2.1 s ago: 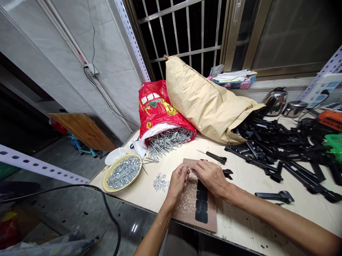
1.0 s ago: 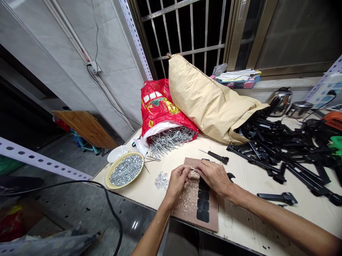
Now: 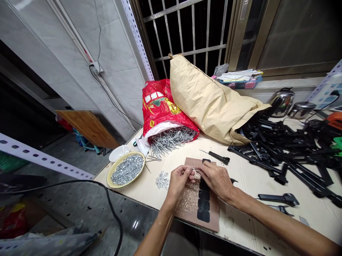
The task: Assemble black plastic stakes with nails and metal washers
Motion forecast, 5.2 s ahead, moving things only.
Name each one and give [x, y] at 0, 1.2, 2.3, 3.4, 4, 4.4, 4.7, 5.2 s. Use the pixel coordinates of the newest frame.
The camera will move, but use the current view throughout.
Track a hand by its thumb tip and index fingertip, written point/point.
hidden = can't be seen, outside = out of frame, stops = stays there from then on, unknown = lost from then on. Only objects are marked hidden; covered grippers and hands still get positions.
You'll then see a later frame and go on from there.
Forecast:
black plastic stake with nail: [220, 177] [221, 178] [241, 172] [245, 168] [245, 168] [245, 168] [262, 190] hidden
left hand: [193, 167]/[194, 170] [194, 169]/[195, 173] [192, 171]/[195, 173] [191, 172]/[194, 171] [191, 172]/[194, 171] [191, 172]/[194, 172] [190, 172]/[193, 173] [173, 178]/[176, 173]
right hand: [199, 170]/[199, 170] [199, 173]/[199, 173] [216, 168]/[216, 170] [212, 176]/[213, 181] [211, 176]/[211, 181] [207, 186]/[210, 189] [231, 184]/[233, 187] [207, 155]/[207, 153]

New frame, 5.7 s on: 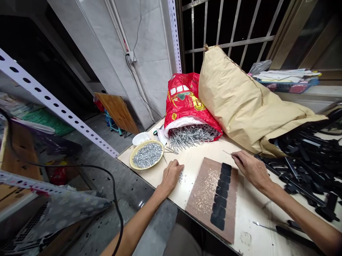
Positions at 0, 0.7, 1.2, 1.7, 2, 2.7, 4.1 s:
black plastic stake with nail: [243, 164] [235, 182] [243, 184] [250, 184] stops
right hand: [234, 159]/[232, 156] [215, 173]/[208, 168] [219, 173]/[214, 171] [222, 172]/[224, 174] [223, 172]/[223, 175] stops

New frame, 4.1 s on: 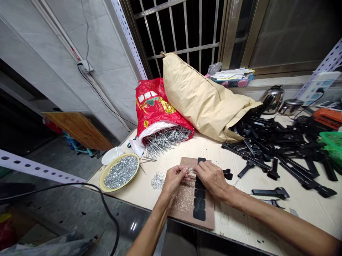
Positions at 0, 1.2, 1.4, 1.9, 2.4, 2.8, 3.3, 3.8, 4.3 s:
black plastic stake with nail: [217, 172] [218, 171] [217, 171] [218, 170] [217, 171] [217, 171] [218, 189] stops

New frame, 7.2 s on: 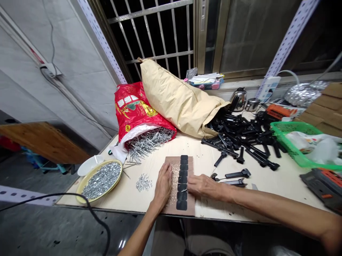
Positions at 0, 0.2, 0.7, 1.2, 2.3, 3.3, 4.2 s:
black plastic stake with nail: [220, 159] [218, 164] [220, 163] [224, 161] outside hidden hidden
black plastic stake with nail: hidden [227, 167] [234, 176] [234, 176] outside hidden hidden
black plastic stake with nail: [237, 174] [237, 174] [237, 174] [237, 174] outside hidden hidden
black plastic stake with nail: [235, 183] [235, 183] [235, 183] [235, 183] outside hidden hidden
bunch of black plastic stakes: hidden hidden hidden hidden hidden [239, 177] [196, 156]

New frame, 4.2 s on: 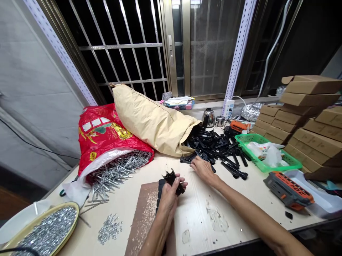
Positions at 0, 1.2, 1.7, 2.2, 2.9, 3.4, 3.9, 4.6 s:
bunch of black plastic stakes: [174, 182] [175, 180] [173, 179] [154, 192] [117, 216] [97, 216] [95, 219] [90, 220]
handful of metal nails: hidden hidden hidden hidden hidden [138, 167] [137, 171] [124, 172]
right hand: [191, 166]/[192, 168] [196, 156]/[196, 153] [202, 170]/[201, 170] [215, 171]/[214, 167] [147, 192]/[145, 190] [136, 175]/[137, 175] [137, 176]/[137, 176] [124, 176]/[125, 176]

